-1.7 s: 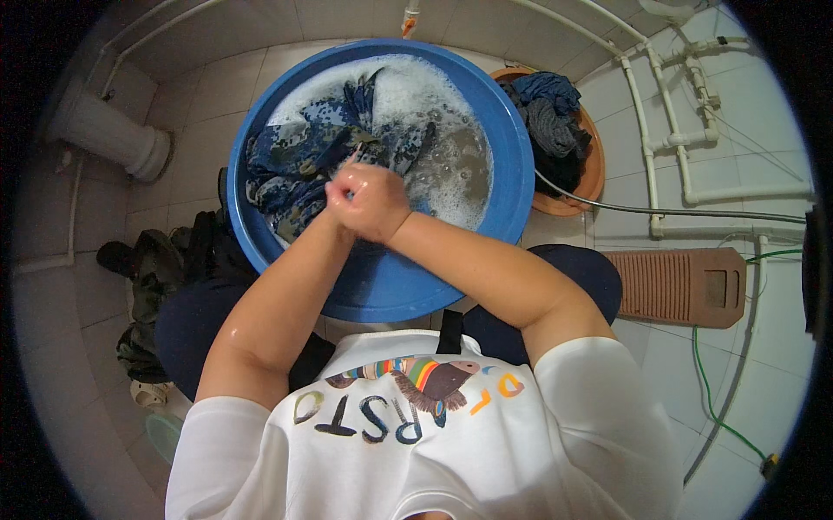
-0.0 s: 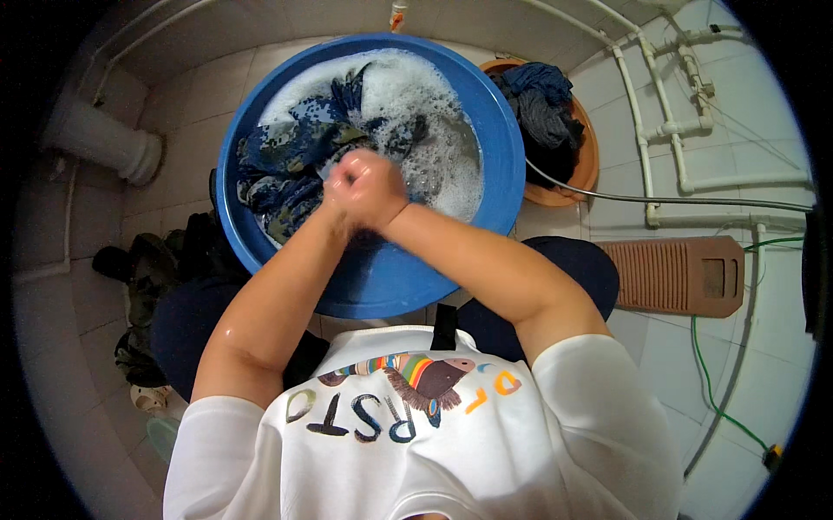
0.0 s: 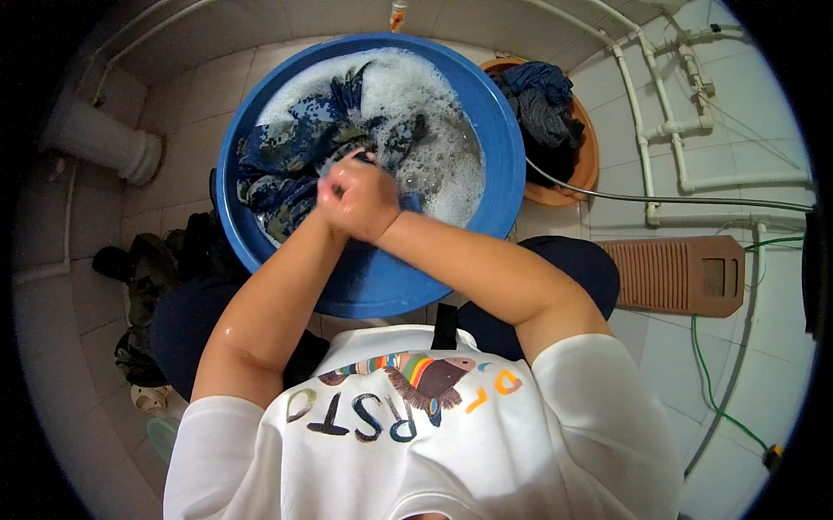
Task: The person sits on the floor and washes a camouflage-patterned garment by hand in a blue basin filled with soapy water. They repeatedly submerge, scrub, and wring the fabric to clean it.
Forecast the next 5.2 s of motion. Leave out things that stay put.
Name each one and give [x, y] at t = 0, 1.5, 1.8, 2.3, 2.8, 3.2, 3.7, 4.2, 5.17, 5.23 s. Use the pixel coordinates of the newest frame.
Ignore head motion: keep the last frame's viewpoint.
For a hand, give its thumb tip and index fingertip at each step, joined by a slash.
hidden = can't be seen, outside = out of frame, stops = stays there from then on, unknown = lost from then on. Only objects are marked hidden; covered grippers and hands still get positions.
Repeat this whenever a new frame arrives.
blue camouflage garment: [315, 156] [357, 164] [356, 164] [356, 152] [386, 145] [364, 157] [357, 158] [327, 148] [362, 161] [362, 158]
left hand: [354, 156]/[372, 156] [382, 139]/[384, 125] [345, 217]/[359, 163] [254, 152]/[255, 127] [348, 151]/[350, 134] [352, 134]/[365, 145] [357, 156]/[334, 164] [342, 143]/[361, 133] [360, 151]/[335, 140] [362, 158]/[338, 140]
right hand: [326, 181]/[335, 184] [453, 130]/[461, 126] [388, 219]/[392, 182] [462, 99]/[451, 94] [484, 86]/[479, 82] [414, 163]/[434, 160] [423, 173]/[431, 171] [338, 195]/[359, 187] [422, 152]/[443, 165] [423, 159]/[445, 171]

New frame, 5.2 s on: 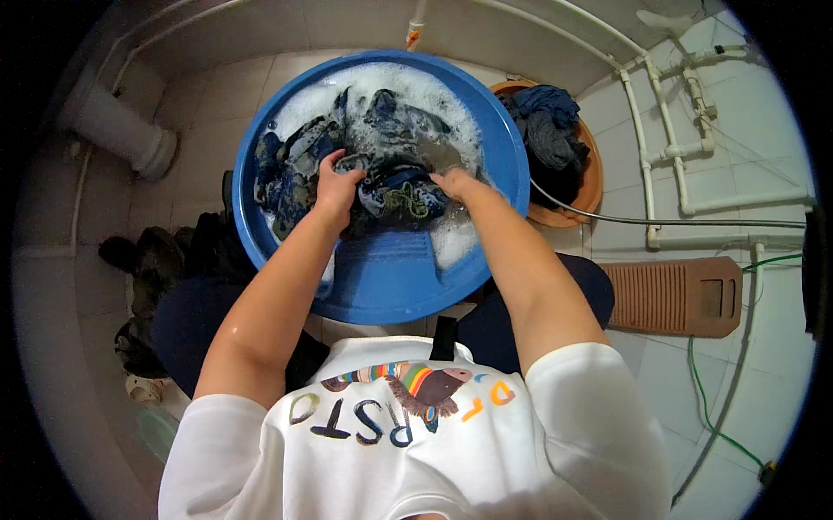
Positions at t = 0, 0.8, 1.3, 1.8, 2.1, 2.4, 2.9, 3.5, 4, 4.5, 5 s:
blue camouflage garment: [367, 172] [333, 165] [373, 167] [335, 158] [331, 167] [337, 164] [362, 178] [374, 193] [375, 206] [360, 220] [363, 202]
left hand: [367, 171]/[344, 152] [365, 162]/[384, 170] [361, 139]/[373, 143] [347, 160]/[363, 158] [368, 162]/[384, 162] [355, 162]/[370, 163] [429, 281]/[414, 254] [386, 224]/[373, 201] [333, 170]/[335, 158] [361, 215]/[363, 195] [270, 126]/[302, 114]
right hand: [427, 176]/[448, 188] [368, 158]/[378, 170] [430, 141]/[438, 151] [360, 183]/[370, 169] [366, 171]/[377, 170] [345, 196]/[352, 194] [432, 173]/[452, 175] [428, 131]/[430, 132] [414, 167]/[410, 151] [410, 246]/[409, 226] [417, 202]/[412, 165]

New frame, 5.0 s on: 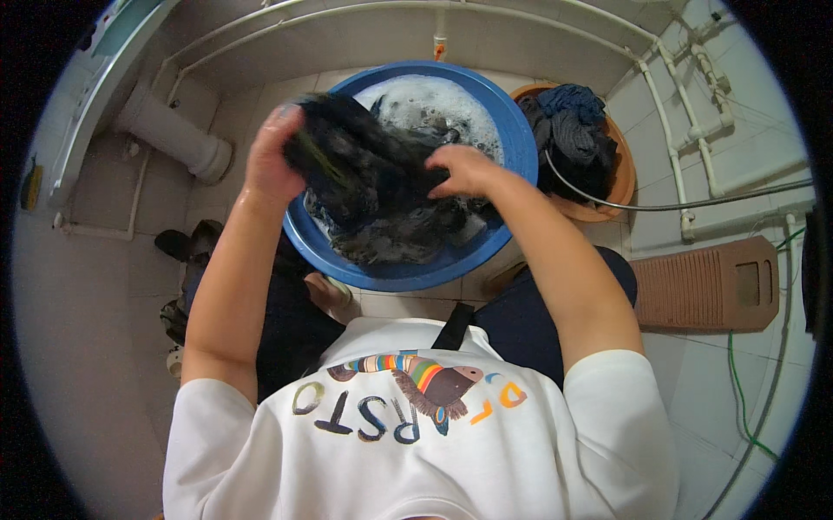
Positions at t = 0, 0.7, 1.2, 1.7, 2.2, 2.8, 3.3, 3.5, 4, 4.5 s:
blue camouflage garment: [375, 179] [383, 194] [389, 189] [390, 199] [370, 201] [401, 206] [375, 194] [371, 192] [379, 198] [398, 201]
left hand: [291, 115]/[314, 107] [321, 130]/[346, 139] [356, 153]/[370, 157] [342, 160]/[365, 157] [371, 164]/[392, 170] [372, 166]/[375, 184] [360, 149]/[380, 154] [376, 159]/[388, 166] [375, 166]/[388, 172] [382, 160]/[366, 155]
right hand: [432, 187]/[428, 156] [429, 156]/[430, 149] [470, 105]/[476, 110] [447, 173]/[458, 159] [367, 179]/[377, 173] [430, 146]/[449, 148] [370, 187]/[381, 175] [372, 172]/[386, 174] [379, 160]/[389, 168] [428, 140]/[446, 138]

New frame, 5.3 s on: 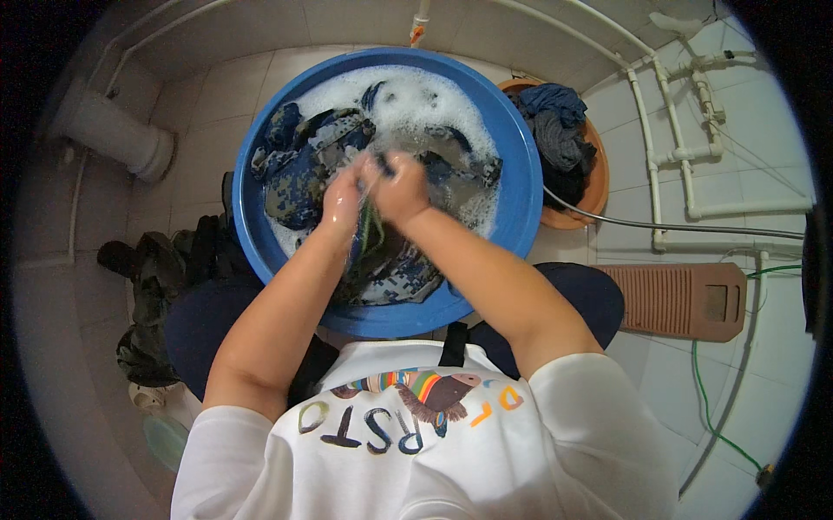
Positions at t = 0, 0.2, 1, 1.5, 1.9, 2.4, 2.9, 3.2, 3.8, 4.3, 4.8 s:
blue camouflage garment: [358, 208] [344, 197] [380, 210] [366, 208] [365, 199] [336, 193] [337, 186] [337, 185] [374, 203] [368, 198] [348, 194]
left hand: [357, 162]/[369, 161] [350, 171]/[358, 170] [406, 219]/[381, 186] [272, 138]/[296, 123] [325, 153]/[348, 155] [344, 155]/[367, 155] [351, 177]/[376, 176] [356, 177]/[374, 178] [318, 152]/[333, 147] [345, 160]/[354, 166] [377, 171]/[385, 173]
right hand: [351, 180]/[375, 180] [334, 204]/[358, 208] [397, 143]/[405, 158] [397, 198]/[406, 173] [413, 181]/[436, 169] [324, 243]/[341, 224] [352, 210]/[361, 212] [355, 200]/[367, 206] [431, 179]/[448, 176] [425, 180]/[435, 169] [382, 168]/[403, 173]

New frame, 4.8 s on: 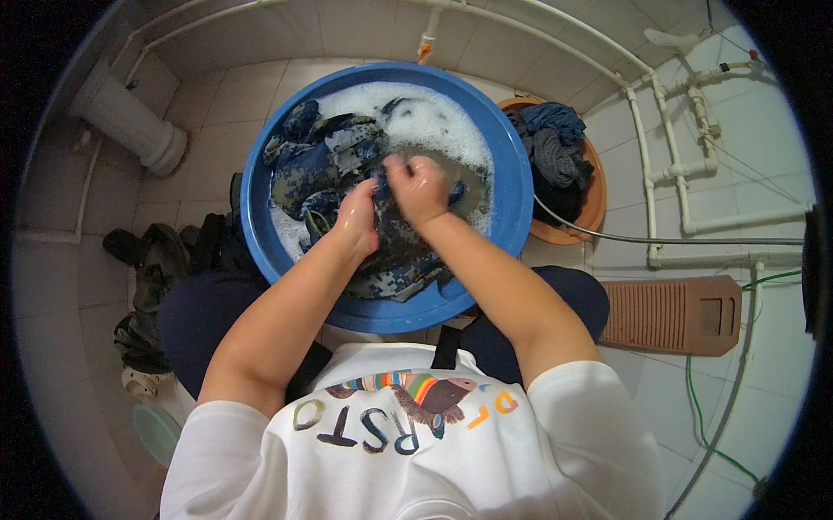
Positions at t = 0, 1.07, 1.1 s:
blue camouflage garment: [351, 195] [374, 210] [373, 210]
left hand: [379, 175]/[388, 178] [360, 170]/[358, 174] [359, 174]/[354, 178]
right hand: [384, 171]/[404, 178] [437, 196]/[453, 197] [437, 195]/[452, 195]

